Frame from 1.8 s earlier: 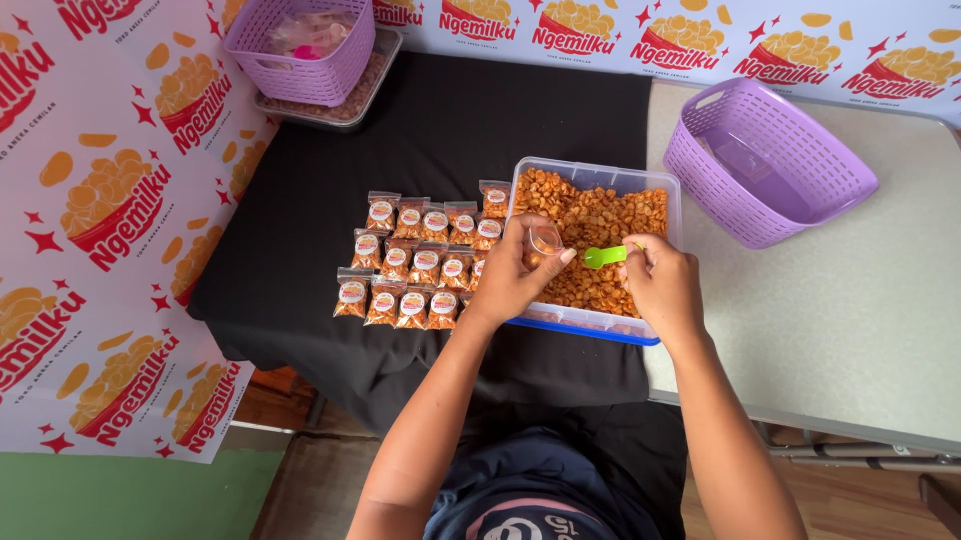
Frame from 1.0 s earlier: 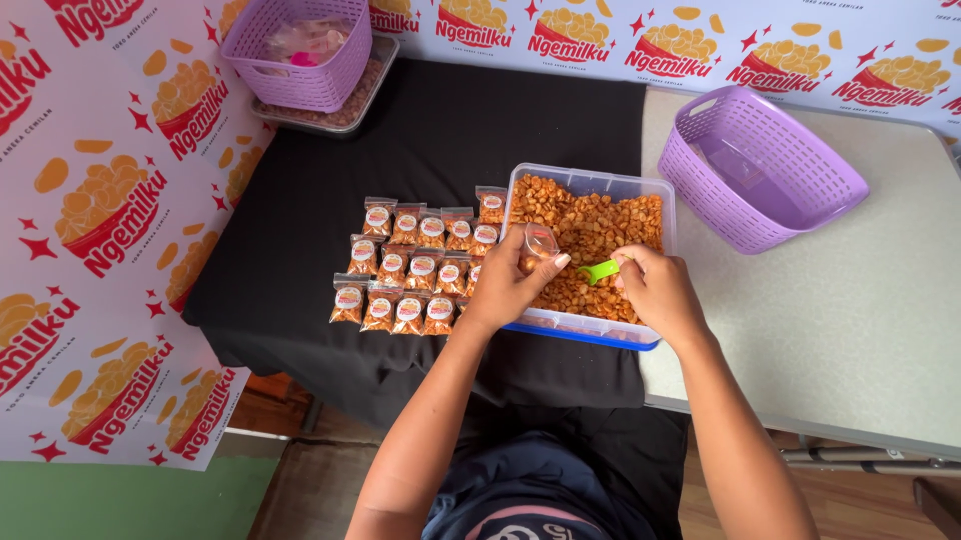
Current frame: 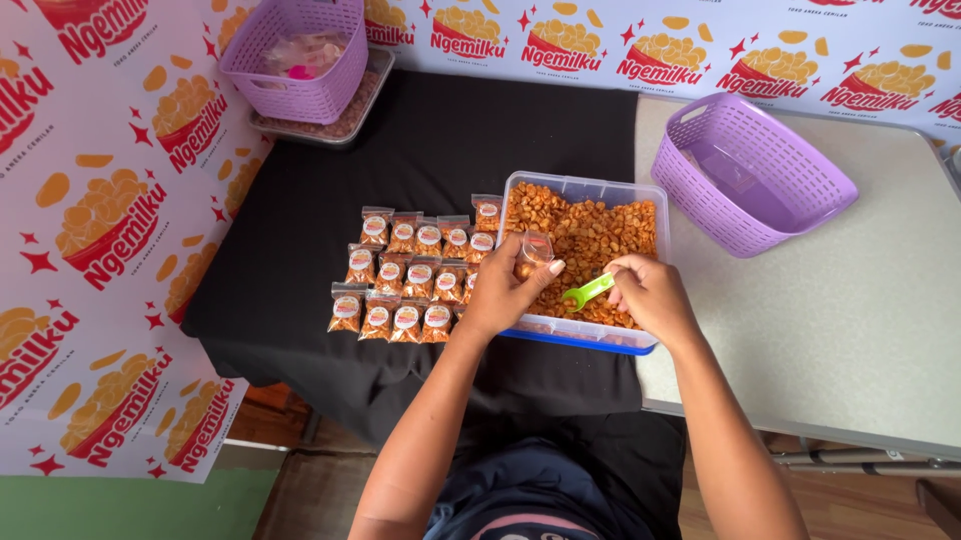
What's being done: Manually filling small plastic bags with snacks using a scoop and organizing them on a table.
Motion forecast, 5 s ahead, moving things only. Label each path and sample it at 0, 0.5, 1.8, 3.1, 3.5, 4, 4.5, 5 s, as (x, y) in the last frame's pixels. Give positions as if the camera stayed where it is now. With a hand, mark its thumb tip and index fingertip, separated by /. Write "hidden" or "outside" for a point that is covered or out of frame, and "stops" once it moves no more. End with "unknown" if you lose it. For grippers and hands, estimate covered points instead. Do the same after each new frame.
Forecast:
green plastic measuring scoop: (590, 289) (587, 294) (583, 248) (570, 264) (612, 240) (566, 274) (563, 285) (559, 290)
left hand: (557, 270)/(544, 252) (560, 270)/(545, 246) (568, 281)/(553, 254) (571, 289)/(552, 262) (567, 277)/(552, 253) (547, 255)/(542, 248) (551, 259)/(537, 241) (549, 260)/(532, 236)
right hand: (618, 270)/(605, 272) (612, 272)/(600, 276) (626, 239)/(611, 233) (598, 263)/(586, 259) (661, 243)/(645, 233) (596, 262)/(582, 257) (588, 270)/(576, 270) (581, 274)/(570, 274)

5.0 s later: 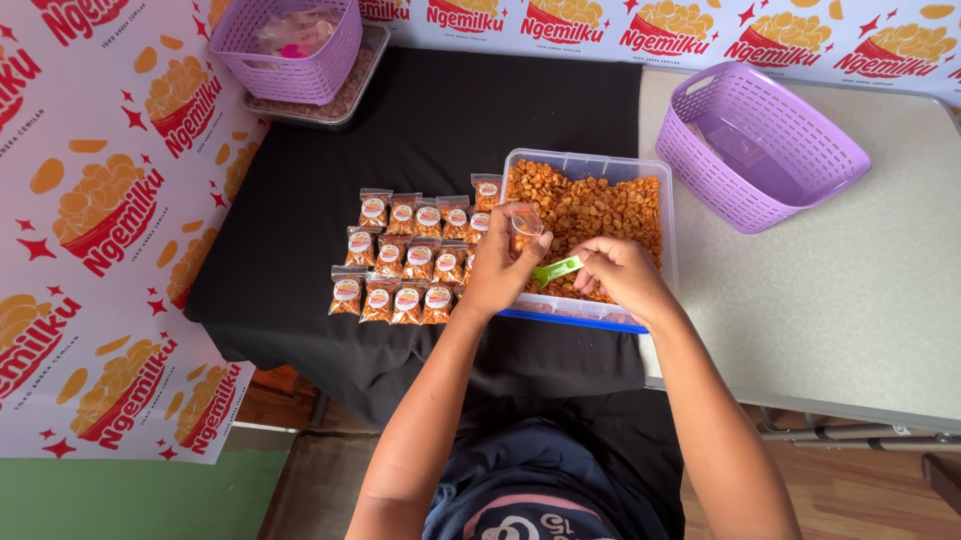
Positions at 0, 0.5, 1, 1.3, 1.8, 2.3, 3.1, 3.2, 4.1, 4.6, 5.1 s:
green plastic measuring scoop: (559, 270) (559, 273) (560, 274) (563, 273) (590, 229) (598, 209) (559, 224) (557, 224) (605, 240) (585, 259) (583, 262)
left hand: (547, 239)/(530, 215) (548, 238)/(534, 213) (549, 241)/(532, 213) (550, 237)/(521, 214) (546, 236)/(520, 211) (559, 246)/(544, 219) (563, 257)/(544, 228) (565, 259)/(546, 227) (567, 266)/(549, 231) (546, 242)/(542, 221) (553, 246)/(536, 224)
right hand: (581, 253)/(570, 253) (584, 255)/(572, 254) (585, 254)/(573, 255) (588, 252)/(577, 252) (632, 223)/(617, 216) (652, 204)/(637, 194) (598, 218)/(582, 207) (594, 220)/(577, 208) (644, 237)/(632, 229) (611, 262)/(602, 255) (610, 261)/(600, 255)

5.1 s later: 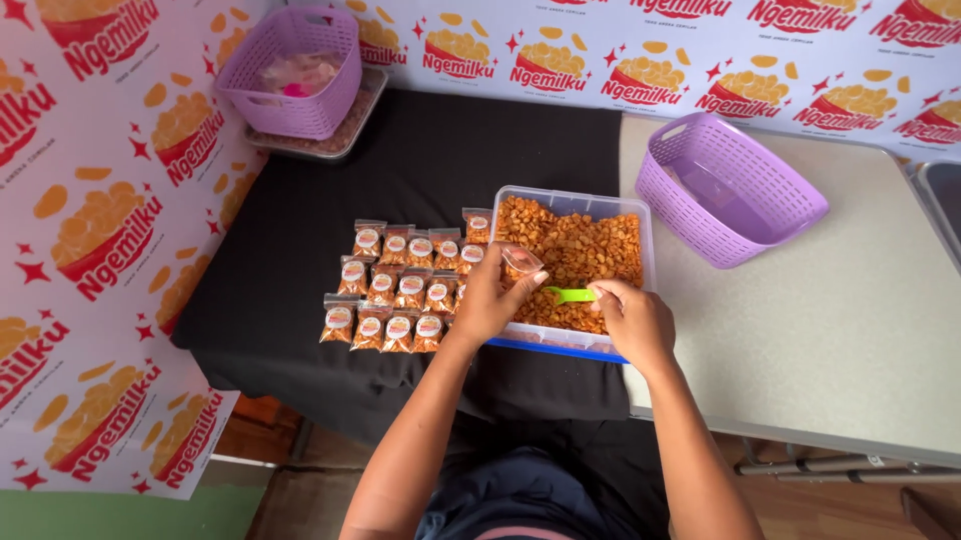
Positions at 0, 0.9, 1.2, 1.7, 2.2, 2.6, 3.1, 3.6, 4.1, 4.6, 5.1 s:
small clear zip bag of snacks: (518, 266) (518, 264) (521, 265) (522, 271) (522, 274) (530, 278) (534, 279) (524, 274) stops
left hand: (544, 279)/(527, 258) (536, 274)/(525, 264) (541, 280)/(530, 261) (542, 288)/(529, 256) (527, 279)/(537, 265) (545, 277)/(550, 265) (553, 290)/(554, 273) (550, 294)/(537, 265) (545, 289)/(542, 268) (543, 290)/(530, 264) (539, 284)/(529, 268)

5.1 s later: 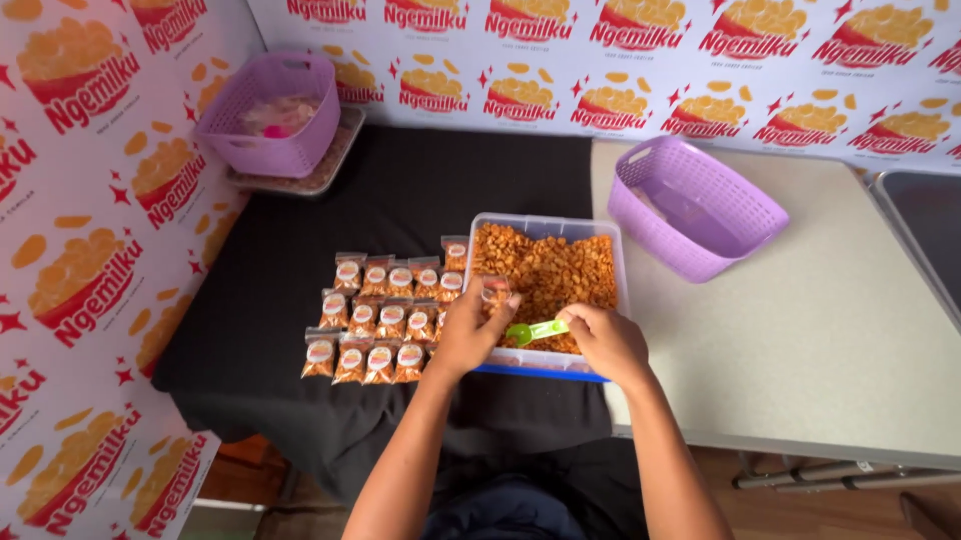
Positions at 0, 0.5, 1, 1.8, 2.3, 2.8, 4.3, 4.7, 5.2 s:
green plastic measuring scoop: (539, 330) (526, 330) (522, 329) (523, 314) (510, 306) (526, 288) (468, 274) (449, 282) (438, 279)
right hand: (565, 318)/(557, 317) (567, 320)/(557, 319) (563, 327)/(554, 327) (574, 318)/(565, 326) (581, 308)/(568, 309) (598, 296)/(582, 293) (581, 275)/(568, 273) (572, 286)/(557, 281) (569, 279)/(552, 276)

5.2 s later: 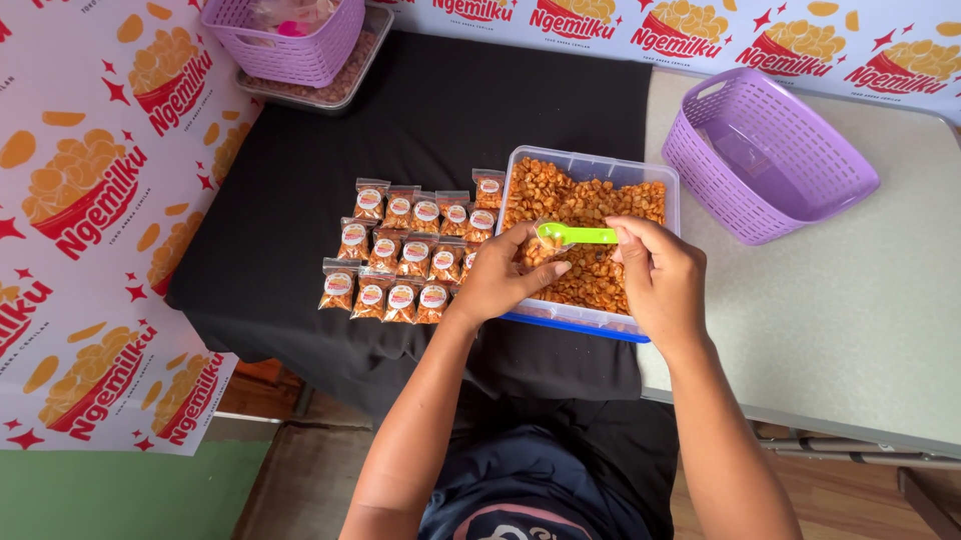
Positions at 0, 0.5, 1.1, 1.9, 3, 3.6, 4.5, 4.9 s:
green plastic measuring scoop: (580, 235) (567, 239) (572, 241) (650, 283) (675, 301) stops
small clear zip bag of snacks: (538, 251) (538, 252) (538, 255) (547, 254) (549, 270) (564, 282) stops
left hand: (564, 271)/(554, 240) (554, 263)/(554, 248) (556, 260)/(556, 240) (555, 252)/(572, 244) (562, 254)/(572, 264) (567, 265)/(579, 286) (578, 303)/(584, 270) (574, 306)/(581, 272)
right hand: (625, 229)/(606, 223) (608, 231)/(587, 225) (618, 232)/(597, 231) (697, 266)/(686, 269) (624, 273)/(639, 270) (567, 281)/(575, 263) (577, 279)/(581, 274) (566, 286)/(572, 269)

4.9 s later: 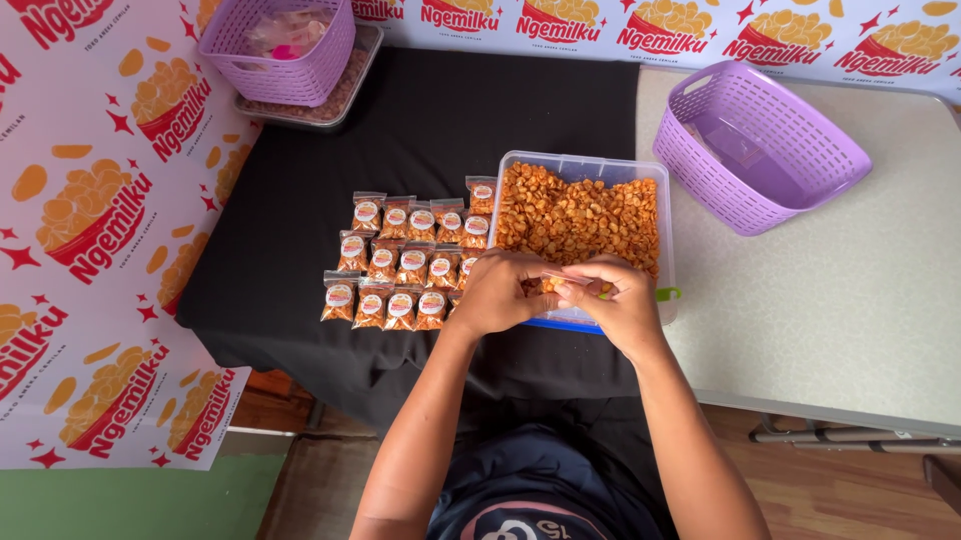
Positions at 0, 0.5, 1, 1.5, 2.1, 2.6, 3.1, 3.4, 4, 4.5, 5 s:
small clear zip bag of snacks: (550, 283) (547, 285) (544, 288) (545, 286) (545, 285) (544, 284) (543, 278) (548, 269) (553, 267) stops
left hand: (568, 304)/(573, 271) (567, 308)/(573, 275) (566, 310)/(572, 277) (561, 310)/(566, 277) (570, 307)/(565, 276) (568, 311)/(559, 277) (563, 300)/(553, 262) (546, 299)/(563, 250) (560, 300)/(556, 250) (563, 293)/(552, 262) (565, 287)/(552, 263)
right hand: (558, 286)/(563, 268) (562, 284)/(563, 277) (551, 289)/(553, 277) (551, 287)/(556, 267) (558, 282)/(560, 273) (562, 280)/(566, 276) (573, 269)/(570, 266) (578, 260)/(574, 250) (574, 267)/(574, 269) (578, 264)/(577, 265) (579, 261)/(578, 252)

